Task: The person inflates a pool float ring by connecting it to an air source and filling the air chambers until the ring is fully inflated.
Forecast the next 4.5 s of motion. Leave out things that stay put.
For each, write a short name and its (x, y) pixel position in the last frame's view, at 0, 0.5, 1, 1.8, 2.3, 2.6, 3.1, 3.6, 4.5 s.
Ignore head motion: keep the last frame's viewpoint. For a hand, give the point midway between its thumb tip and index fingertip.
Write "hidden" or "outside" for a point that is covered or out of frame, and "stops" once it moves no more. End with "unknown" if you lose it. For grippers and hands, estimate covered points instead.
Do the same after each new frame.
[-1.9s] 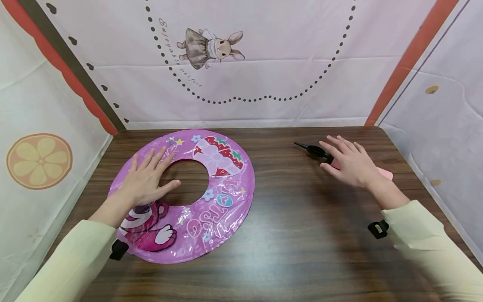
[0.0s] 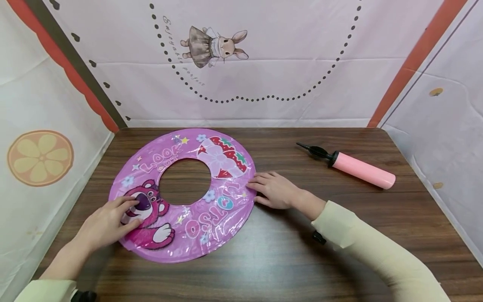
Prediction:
purple cartoon-print inflatable swim ring: (183, 192) (186, 191) (190, 192) (189, 193) (191, 194) (194, 193) (196, 194) (198, 190) (198, 189)
left hand: (135, 214) (137, 199) (139, 186) (151, 204) (152, 200) (154, 193) (157, 183) (155, 174) (160, 196)
right hand: (247, 194) (246, 209) (242, 226) (250, 190) (252, 198) (251, 208) (246, 225) (244, 235) (261, 187)

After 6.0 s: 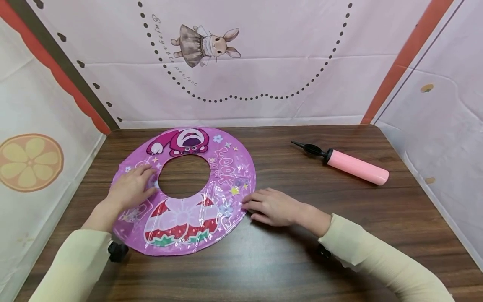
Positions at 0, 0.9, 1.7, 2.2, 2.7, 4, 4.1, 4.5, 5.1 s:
pink hand air pump with black nozzle: (345, 162) (345, 162) (345, 162) (345, 162) (344, 162) (332, 161) (329, 162) (311, 167) (297, 171)
left hand: (152, 180) (215, 181) (230, 181) (233, 184) stops
right hand: (243, 214) (271, 178) (322, 154) (346, 154) (347, 159) (340, 165) (337, 165) (321, 167) (306, 171)

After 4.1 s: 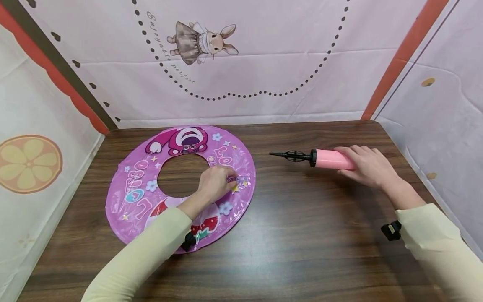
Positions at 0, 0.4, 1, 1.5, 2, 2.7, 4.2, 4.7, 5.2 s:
pink hand air pump with black nozzle: (328, 159) (311, 164) (297, 169) (294, 169) (289, 166) (292, 169) stops
right hand: (337, 162) (321, 164) (305, 168) (304, 167) (302, 158) (302, 167) (302, 163) (302, 161) (302, 170)

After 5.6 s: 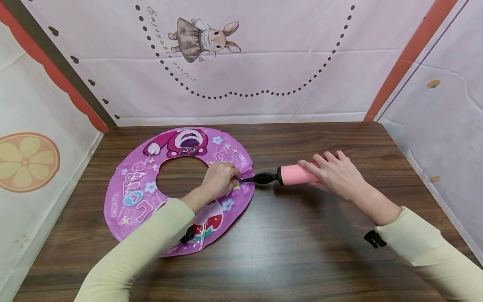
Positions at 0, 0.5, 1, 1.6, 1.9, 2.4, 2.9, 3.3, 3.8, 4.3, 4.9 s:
pink hand air pump with black nozzle: (294, 174) (295, 174) (295, 175) (295, 177) (294, 174) (296, 177) (297, 179) (296, 178) (296, 177) (312, 173) (306, 174)
left hand: (235, 180) (234, 180) (234, 180) (236, 181) (237, 181) (240, 184) (248, 181) (262, 183) (266, 181) stops
right hand: (305, 174) (304, 174) (303, 175) (304, 176) (306, 173) (309, 176) (310, 178) (311, 177) (310, 176) (337, 169) (328, 168)

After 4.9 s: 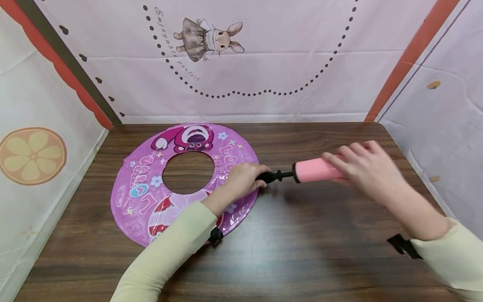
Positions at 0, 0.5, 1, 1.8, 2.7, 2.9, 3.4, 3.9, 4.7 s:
pink hand air pump with black nozzle: (307, 171) (296, 171) (343, 158) (298, 171) (296, 167) (292, 168) (321, 162) (323, 162) (311, 168)
right hand: (329, 165) (311, 166) (377, 148) (313, 166) (310, 158) (307, 161) (349, 151) (346, 150) (336, 160)

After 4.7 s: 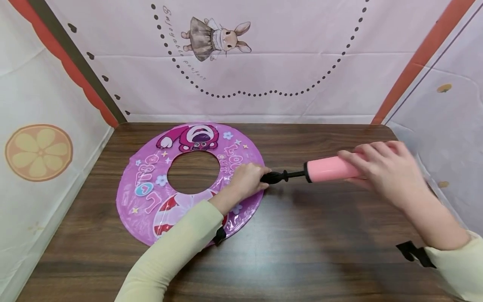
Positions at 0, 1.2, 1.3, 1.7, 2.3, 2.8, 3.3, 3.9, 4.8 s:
pink hand air pump with black nozzle: (318, 170) (318, 169) (332, 165) (310, 169) (311, 171) (329, 168) (301, 172) (334, 164) (313, 168)
right hand: (344, 163) (343, 162) (362, 158) (331, 162) (329, 164) (356, 159) (315, 166) (362, 156) (334, 161)

